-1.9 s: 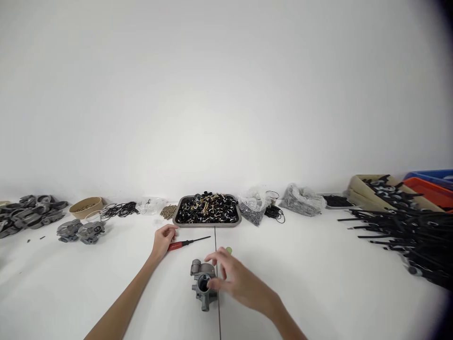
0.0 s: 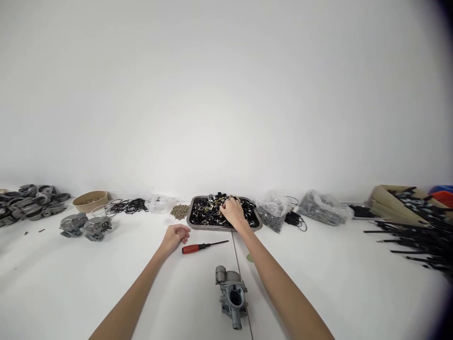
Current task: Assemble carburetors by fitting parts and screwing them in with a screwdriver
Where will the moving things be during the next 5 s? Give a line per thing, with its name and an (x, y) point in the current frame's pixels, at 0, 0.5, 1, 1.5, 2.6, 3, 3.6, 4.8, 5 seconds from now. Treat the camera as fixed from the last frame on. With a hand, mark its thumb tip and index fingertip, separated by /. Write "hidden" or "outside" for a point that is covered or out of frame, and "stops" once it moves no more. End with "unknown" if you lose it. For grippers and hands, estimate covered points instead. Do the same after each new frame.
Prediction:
thin brass shaft: hidden hidden (197, 213) (180, 223) (197, 236) (205, 251) (215, 292) (233, 303) (233, 304)
small black lever piece: hidden hidden hidden (218, 201) (195, 220) (202, 237) (203, 279) (216, 300) (216, 301)
left hand: (187, 233)/(189, 232) (190, 230)/(193, 231) (188, 217)/(184, 208) (182, 215)/(178, 215) (198, 227)/(195, 226) (207, 246)/(204, 239) (211, 277)/(201, 280) (216, 305)/(213, 297) (215, 301)/(212, 296)
right hand: (220, 204)/(224, 200) (221, 207)/(225, 205) (200, 215)/(201, 218) (216, 206)/(212, 201) (197, 235)/(191, 219) (214, 242)/(210, 228) (221, 259)/(216, 273) (220, 263)/(216, 275) (220, 263)/(216, 276)

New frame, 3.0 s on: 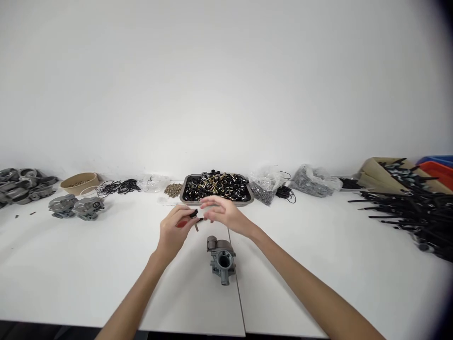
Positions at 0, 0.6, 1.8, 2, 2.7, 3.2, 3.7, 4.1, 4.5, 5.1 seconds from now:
red-handled screwdriver: (198, 220) (198, 220) (198, 220) (198, 220) (198, 220) (198, 220) (198, 220) (198, 220) (198, 220) (167, 198)
thin brass shaft: (196, 226) (206, 260) (222, 267) stops
small black lever piece: (193, 213) (195, 249) (208, 265) stops
left hand: (197, 220)/(195, 215) (202, 248)/(193, 250) (205, 270)/(204, 264) (205, 267)/(203, 263) (207, 267)/(204, 263) (206, 264)/(206, 267) (204, 269)/(202, 265) (205, 270)/(205, 267) (194, 224)/(193, 214) (158, 190)/(157, 192)
right hand: (204, 216)/(201, 204) (211, 231)/(207, 243) (210, 235)/(206, 246) (210, 235)/(206, 246) (210, 235)/(206, 246) (209, 235)/(206, 247) (209, 235)/(205, 247) (210, 234)/(205, 247) (216, 222)/(207, 235) (238, 219)/(244, 225)

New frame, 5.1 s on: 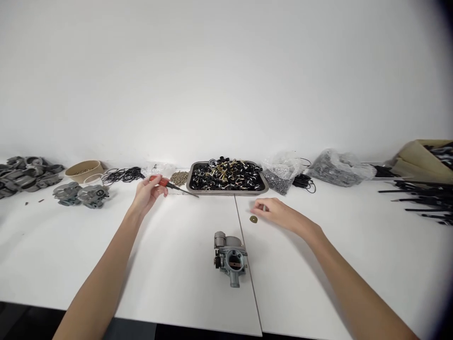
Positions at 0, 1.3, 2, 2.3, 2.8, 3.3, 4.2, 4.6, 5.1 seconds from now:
red-handled screwdriver: (172, 186) (151, 187) (152, 187) (153, 187) (149, 182) (152, 183) (203, 197) (204, 199) (205, 200)
round brass throttle plate: (253, 219) (241, 228) (235, 261) stops
left hand: (162, 178)/(162, 180) (140, 180)/(138, 181) (141, 182)/(139, 180) (141, 179)/(139, 179) (137, 178)/(134, 175) (140, 176)/(136, 174) (188, 183)/(189, 181) (190, 184)/(190, 182) (193, 185)/(193, 182)
right hand: (251, 209)/(257, 216) (240, 222)/(240, 224) (232, 256)/(230, 256) (233, 255)/(230, 253) (228, 228)/(229, 230) (228, 223)/(229, 227) (229, 221)/(226, 213) (228, 220)/(228, 220) (226, 223)/(230, 224)

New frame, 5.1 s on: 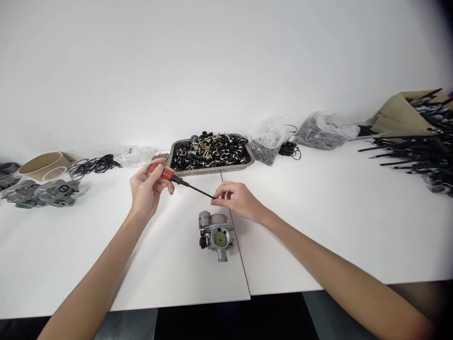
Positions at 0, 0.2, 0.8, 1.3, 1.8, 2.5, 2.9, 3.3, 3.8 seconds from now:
red-handled screwdriver: (178, 180) (180, 181) (210, 169) (202, 177) (189, 188) (213, 201) (218, 204) (212, 207) (222, 208)
tiny screw: (214, 198) (215, 199) (218, 199) (213, 209) (203, 231) (213, 233) (213, 232) hidden hidden
left hand: (164, 165)/(166, 162) (166, 167)/(168, 161) (217, 153)/(210, 129) unknown
right hand: (209, 202)/(214, 202) (210, 203)/(215, 204) (211, 207)/(215, 205) (224, 250)/(204, 221) (219, 264)/(197, 242) stops

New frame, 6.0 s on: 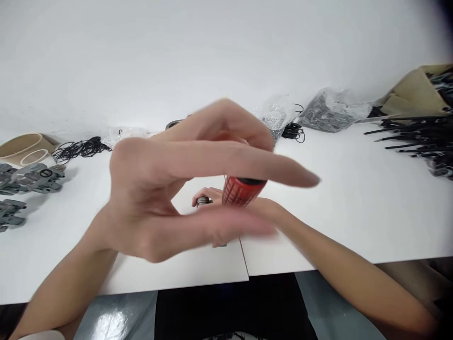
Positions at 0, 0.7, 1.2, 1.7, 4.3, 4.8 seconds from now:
grey metal carburetor body: (210, 204) (216, 216) (216, 214) (216, 213) (377, 155) (377, 155)
grey metal carburetor body: (40, 178) (40, 178) (40, 178) (40, 178) (32, 183) (209, 204)
red-handled screwdriver: hidden (224, 182) (221, 184) (212, 182) (195, 171) (195, 171)
right hand: (215, 247)/(198, 227) (211, 233)/(196, 218) (212, 233)/(196, 218) (211, 235)/(196, 219) (283, 170)/(275, 162) (283, 168)/(276, 163)

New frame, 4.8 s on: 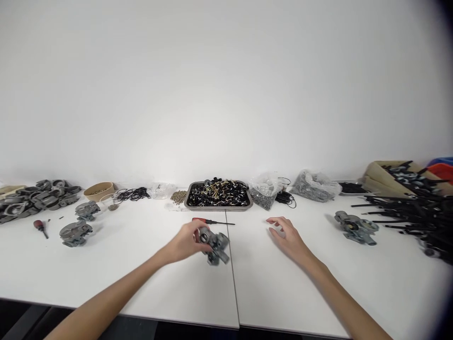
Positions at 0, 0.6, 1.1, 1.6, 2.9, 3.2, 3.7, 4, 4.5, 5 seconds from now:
grey metal carburetor body: (213, 246) (220, 265) stops
thin brass shaft: hidden hidden hidden (203, 193) (190, 213) (189, 210) (189, 209) (189, 209) (197, 221) (192, 237)
small black lever piece: hidden hidden hidden hidden (215, 196) (197, 214) (193, 215) (192, 213) (193, 211) (184, 228)
left hand: (211, 247)/(208, 232) (209, 262)/(222, 244) (199, 219)/(201, 221) (194, 211)/(192, 204) (190, 207)/(185, 206) (188, 205)/(182, 205) (189, 206)/(182, 207) (189, 206)/(183, 209) (196, 216)/(196, 213) (189, 229)/(183, 230)
right hand: (270, 228)/(266, 223) (257, 217)/(253, 217) (216, 200)/(213, 200) (204, 196)/(204, 198) (215, 199)/(209, 193) (198, 219)/(191, 211) (194, 218)/(189, 210) (190, 218)/(188, 210) (190, 214)/(191, 207) (204, 232)/(204, 239)

